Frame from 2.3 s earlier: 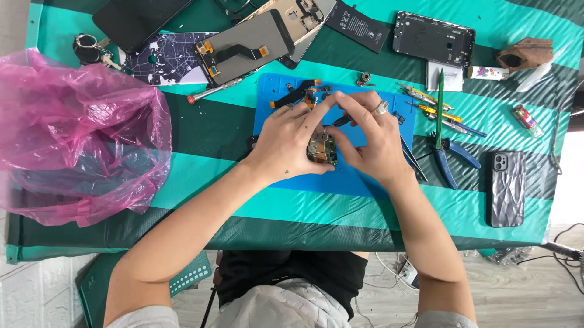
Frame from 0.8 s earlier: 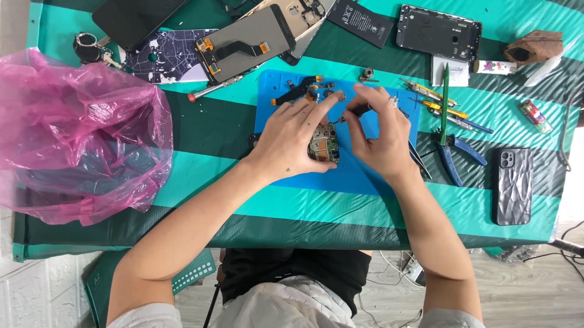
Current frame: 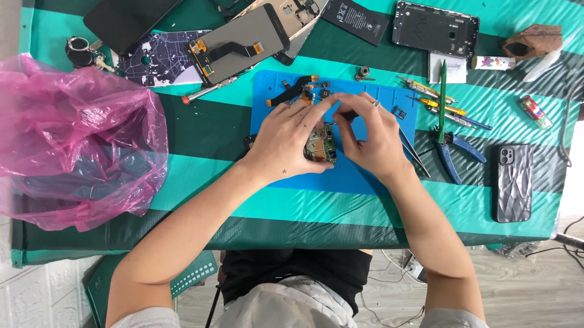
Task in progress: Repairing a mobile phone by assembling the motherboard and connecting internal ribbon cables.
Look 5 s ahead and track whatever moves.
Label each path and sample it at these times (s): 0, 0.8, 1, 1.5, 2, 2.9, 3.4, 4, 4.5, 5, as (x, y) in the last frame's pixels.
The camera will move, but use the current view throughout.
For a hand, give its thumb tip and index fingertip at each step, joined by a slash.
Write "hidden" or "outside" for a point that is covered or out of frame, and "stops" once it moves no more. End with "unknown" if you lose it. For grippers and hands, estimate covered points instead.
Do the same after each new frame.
black precision screwdriver: (349, 115) (356, 120) (363, 120) (367, 123) (370, 114) (373, 106) (377, 105) (382, 104) (396, 103) (429, 95)
left hand: (329, 167)/(335, 96) (329, 140)/(326, 127) (323, 123)/(315, 127) (326, 119)/(315, 120) (325, 123)/(317, 127) (322, 120)/(327, 122) (321, 120)/(326, 122) (328, 123)/(325, 124) (319, 124)/(331, 125) (323, 124)/(329, 122)
right hand: (338, 114)/(338, 98) (341, 115)/(347, 107) (349, 116)/(357, 111) (351, 116)/(359, 114) (354, 107)/(371, 103) (361, 100)/(380, 92) (368, 98)/(390, 91) (368, 97)/(391, 82) (383, 97)/(411, 75) (417, 86)/(447, 69)

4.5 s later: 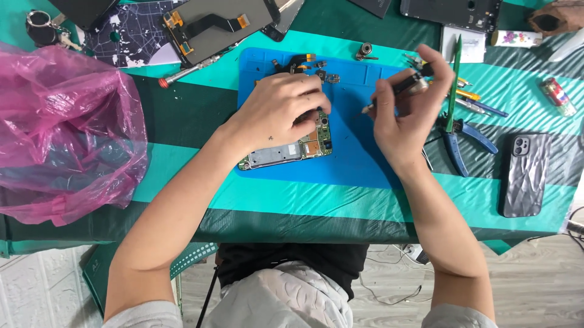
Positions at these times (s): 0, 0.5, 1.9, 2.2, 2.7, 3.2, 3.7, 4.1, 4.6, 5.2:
black precision screwdriver: (399, 87) (438, 78) (425, 88) (445, 77) (415, 80) (428, 97) (428, 110) (426, 112) (461, 57) (444, 67)
left hand: (313, 110)/(325, 111) (318, 109)/(324, 107) (314, 109)/(318, 112) (314, 111)/(319, 114) (313, 110)/(318, 113) (313, 109)/(319, 114) (312, 110)/(318, 114) (311, 110)/(318, 115) (316, 113)/(318, 110) (322, 130)/(321, 113)
right hand: (385, 80)/(417, 54) (424, 68)/(461, 46) (412, 89)/(409, 76) (414, 76)/(415, 73) (403, 77)/(411, 80) (400, 110)/(396, 114) (398, 127)/(396, 129) (397, 129)/(395, 133) (431, 58)/(431, 67) (423, 55)/(433, 43)

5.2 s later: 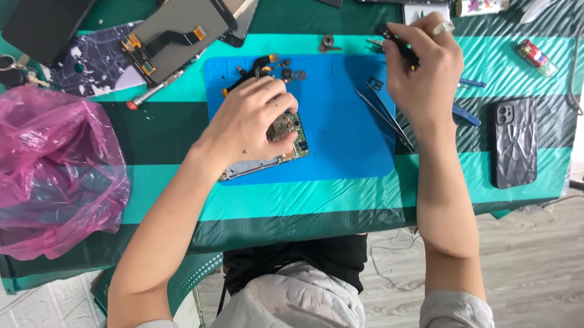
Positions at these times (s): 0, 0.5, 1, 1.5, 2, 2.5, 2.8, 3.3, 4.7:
opened phone frame with motherboard: (265, 149) (265, 144) (269, 142) (262, 151) (260, 153) (260, 159) (259, 160) (261, 150) (262, 124)
black precision screwdriver: (401, 47) (380, 60) stops
metal tweezers: (385, 117) (385, 117) (385, 117) (389, 117) (348, 111) (328, 120) (326, 123) (339, 107) (348, 100)
left hand: (294, 129)/(290, 112) (299, 168)/(294, 109) (306, 164)/(307, 112) (287, 115)/(298, 110) (287, 119)/(298, 116) (289, 122)/(300, 120) (293, 125)/(300, 122) (298, 175)/(302, 95) (301, 149)/(313, 89)
right hand: (383, 38)/(390, 25) (368, 57)/(371, 42) (373, 103)/(414, 97) (377, 111)/(379, 86) (342, 115)/(321, 104) (308, 126)/(312, 119) (307, 130)/(309, 120) (312, 112)/(317, 108) (317, 104)/(322, 101)

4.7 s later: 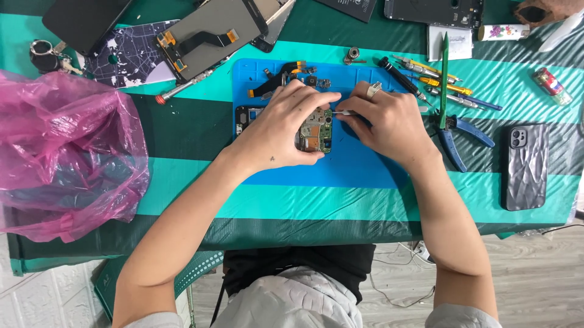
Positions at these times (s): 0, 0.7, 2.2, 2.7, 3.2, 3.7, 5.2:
metal tweezers: (370, 112) (371, 112) (376, 112) (376, 112) (376, 97) (377, 93) (385, 117)
left hand: (319, 157)/(337, 99) (319, 157)/(341, 98) (318, 161)/(345, 99) (317, 162)/(343, 96) (320, 164)/(345, 92) (319, 164)/(346, 92) (325, 133)/(341, 117)
right hand: (338, 114)/(343, 111) (341, 112)/(341, 112) (346, 119)/(344, 120) (346, 120)/(344, 119) (345, 111)/(340, 113) (339, 111)/(338, 114) (367, 109)/(356, 108)

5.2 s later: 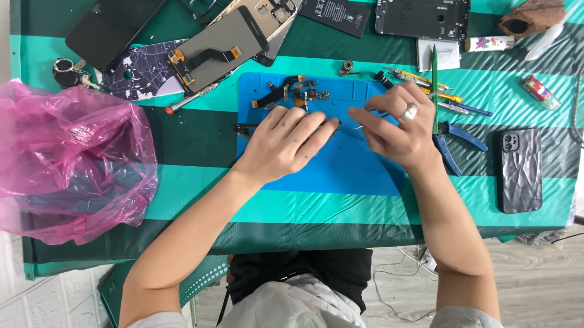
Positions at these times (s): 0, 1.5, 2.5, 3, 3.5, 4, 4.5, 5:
metal tweezers: (378, 123) (369, 130) (368, 128) (368, 127) (368, 133) (366, 134) (364, 135) (360, 133)
left hand: (322, 138)/(337, 123) (318, 127)/(331, 121) (315, 123)/(331, 118) (315, 125)/(332, 119) (314, 123)/(330, 118) (326, 126)/(327, 117) (324, 125)/(321, 123) (328, 135)/(328, 127)
right hand: (361, 116)/(350, 115) (347, 118)/(341, 119) (348, 116)/(343, 121) (347, 117)/(343, 120) (346, 120)/(342, 126) (342, 122)/(338, 127) (340, 125)/(338, 129) (334, 130)/(334, 130)

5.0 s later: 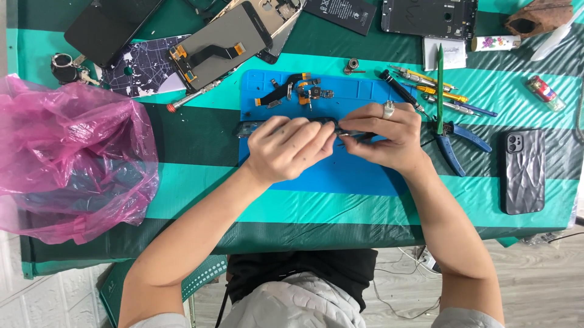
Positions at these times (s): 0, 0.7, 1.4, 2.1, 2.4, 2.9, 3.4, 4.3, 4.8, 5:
opened phone frame with motherboard: (287, 128) (286, 128) (284, 133) (290, 137) (287, 129) (284, 139) (284, 141) stops
metal tweezers: (365, 135) (364, 143) (364, 143) (407, 97) (390, 115) (388, 117) (394, 121) (397, 127) stops
left hand: (332, 136)/(332, 128) (335, 152)/(334, 141) (332, 146)/(333, 137) (334, 137)/(337, 122) (332, 132)/(322, 108) (330, 147)/(315, 111) (341, 168)/(331, 161) (341, 130)/(323, 132) (355, 104)/(337, 114) (348, 90)/(336, 95)
right hand: (338, 131)/(339, 131) (342, 145)/(346, 140) (338, 139)/(344, 135) (380, 82)/(402, 94) (371, 112)/(375, 105) (369, 118)/(374, 103) (375, 142)/(372, 136) (394, 91)/(393, 85) (392, 91)/(393, 86) (391, 91)/(390, 89)

